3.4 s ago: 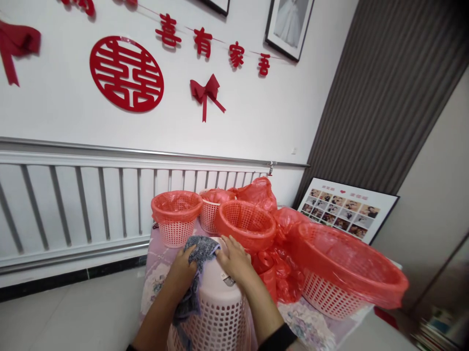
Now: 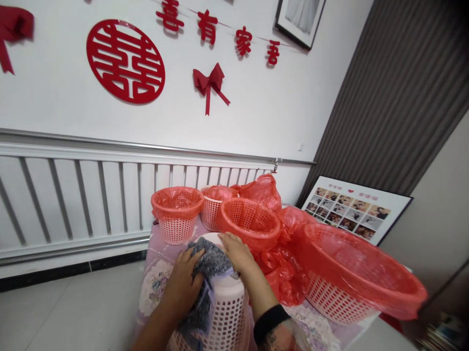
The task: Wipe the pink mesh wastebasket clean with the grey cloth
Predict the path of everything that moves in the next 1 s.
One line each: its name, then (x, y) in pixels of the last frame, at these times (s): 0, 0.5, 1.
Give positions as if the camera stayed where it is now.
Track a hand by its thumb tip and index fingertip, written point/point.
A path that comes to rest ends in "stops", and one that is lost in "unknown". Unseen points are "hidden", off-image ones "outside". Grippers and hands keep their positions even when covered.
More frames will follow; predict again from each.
grey cloth: (205, 281) (208, 243) (204, 246)
left hand: (196, 272)/(200, 250) (217, 236)/(212, 232) (204, 248)/(203, 241)

